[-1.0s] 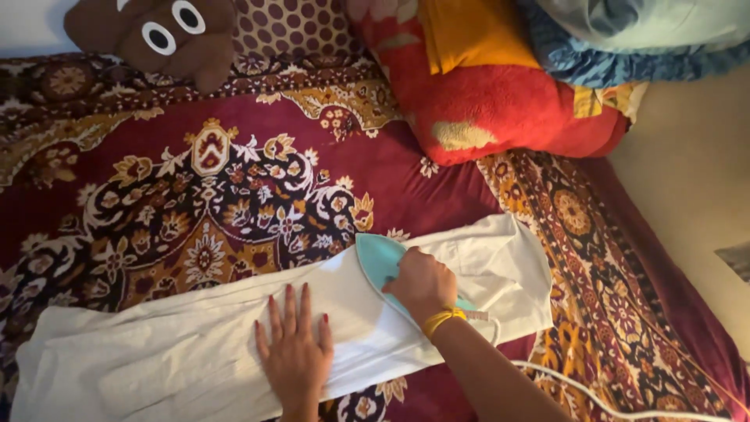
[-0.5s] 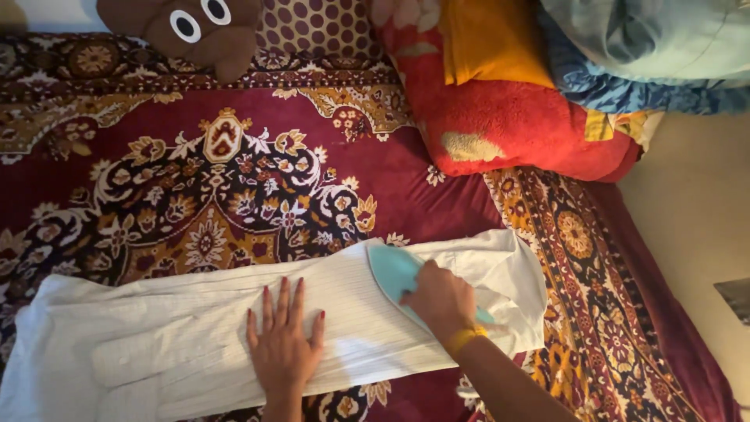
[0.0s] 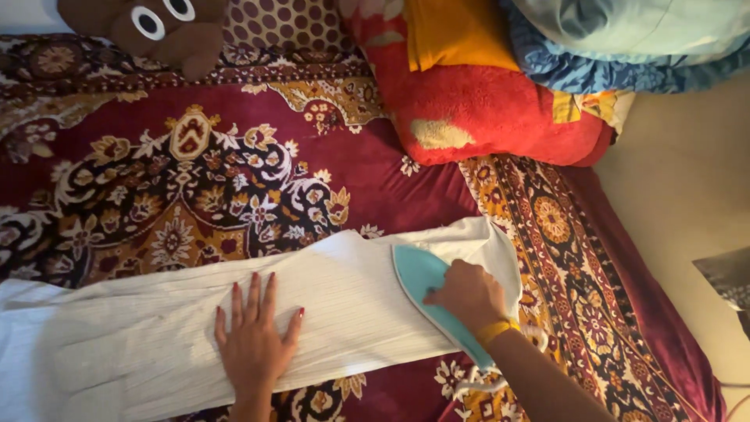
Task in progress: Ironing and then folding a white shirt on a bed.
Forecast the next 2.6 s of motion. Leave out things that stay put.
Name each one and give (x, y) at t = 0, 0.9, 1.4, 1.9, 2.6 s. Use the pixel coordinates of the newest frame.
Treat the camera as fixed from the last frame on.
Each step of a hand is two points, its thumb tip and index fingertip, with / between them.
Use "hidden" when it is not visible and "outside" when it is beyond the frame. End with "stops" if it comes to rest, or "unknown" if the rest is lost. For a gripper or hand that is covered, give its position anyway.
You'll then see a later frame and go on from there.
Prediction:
teal clothes iron: (436, 295) (453, 317) (442, 271) (467, 255) (424, 266)
right hand: (423, 298)/(452, 278) (439, 315)/(468, 297) (425, 267)/(454, 255) (459, 261)/(489, 238) (413, 276)/(440, 253)

